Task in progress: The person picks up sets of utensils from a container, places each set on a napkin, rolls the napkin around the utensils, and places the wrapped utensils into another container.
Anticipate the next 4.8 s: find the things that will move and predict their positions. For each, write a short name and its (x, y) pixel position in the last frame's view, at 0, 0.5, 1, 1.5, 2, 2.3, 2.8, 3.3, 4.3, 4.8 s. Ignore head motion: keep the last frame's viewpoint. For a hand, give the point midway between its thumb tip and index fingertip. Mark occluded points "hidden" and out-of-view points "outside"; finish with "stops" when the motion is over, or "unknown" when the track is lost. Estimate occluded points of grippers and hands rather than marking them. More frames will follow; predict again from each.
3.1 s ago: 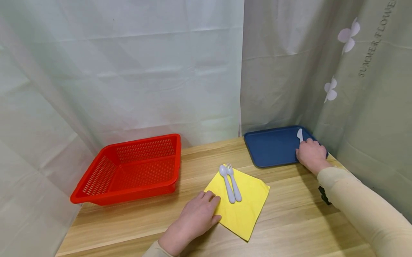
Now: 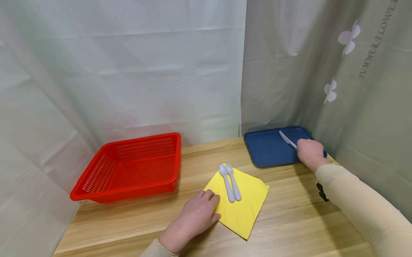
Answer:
white plastic knife: (292, 143) (288, 144) (284, 144) (276, 146) (265, 150) (258, 154) (251, 164) (247, 172) (242, 177) (240, 178)
right hand: (296, 151) (288, 151) (282, 150) (274, 152) (263, 157) (257, 162) (248, 173) (244, 181) (239, 186) (236, 186)

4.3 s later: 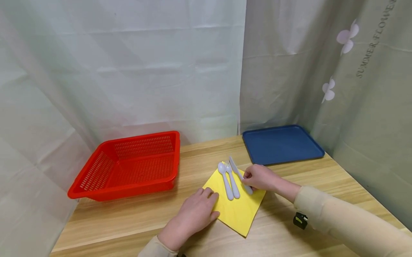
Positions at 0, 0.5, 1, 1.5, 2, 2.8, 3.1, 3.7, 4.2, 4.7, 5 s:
left hand: (211, 207) (211, 207) (211, 207) (211, 207) (211, 207) (212, 206) (214, 209) (219, 218) (220, 221) stops
right hand: (237, 184) (235, 185) (234, 184) (233, 184) (234, 183) (238, 186) (241, 194) (244, 210) (249, 217) (250, 214) (248, 213)

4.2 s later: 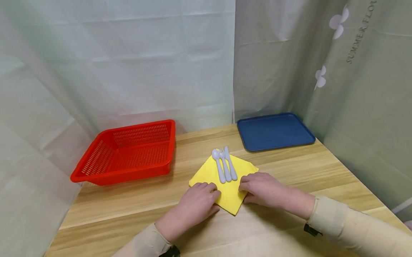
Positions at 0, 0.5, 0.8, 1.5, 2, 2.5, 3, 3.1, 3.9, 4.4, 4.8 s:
yellow napkin: (225, 183) (225, 183) (225, 183) (225, 179) (225, 175) stops
left hand: (211, 204) (211, 204) (212, 204) (213, 202) (211, 194) (209, 187) (207, 178) stops
right hand: (238, 200) (239, 197) (238, 197) (236, 188) (233, 191) (232, 183) (231, 176) stops

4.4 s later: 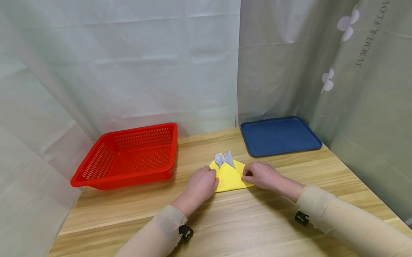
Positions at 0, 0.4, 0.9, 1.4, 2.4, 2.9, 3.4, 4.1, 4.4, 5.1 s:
left hand: (208, 181) (208, 181) (207, 179) (210, 175) (228, 192) (230, 194) stops
right hand: (237, 180) (237, 181) (235, 178) (233, 179) (233, 178) (233, 179) (237, 178) (243, 177) (245, 177) (248, 180)

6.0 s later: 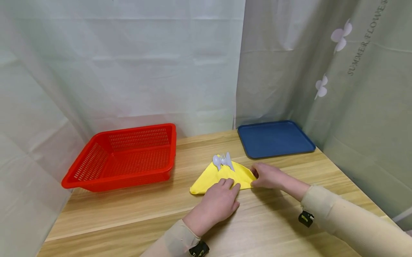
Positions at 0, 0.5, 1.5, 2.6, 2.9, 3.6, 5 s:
right hand: (245, 181) (246, 182) (245, 185) (243, 184) (243, 182) (239, 181) (234, 182)

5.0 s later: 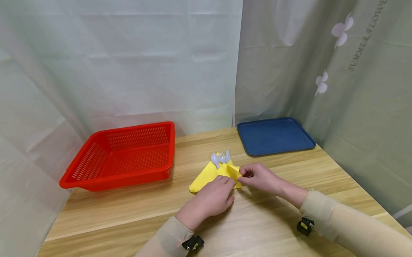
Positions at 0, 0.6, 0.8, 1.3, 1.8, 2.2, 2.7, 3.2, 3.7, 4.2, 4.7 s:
left hand: (227, 193) (225, 195) (225, 196) (218, 193) (220, 191) (220, 193) (220, 194) (220, 195) (220, 196) (219, 196) (216, 198)
right hand: (233, 181) (229, 180) (228, 183) (228, 185) (228, 186) (229, 188) (231, 187) (228, 175) (225, 177) (226, 185) (227, 192)

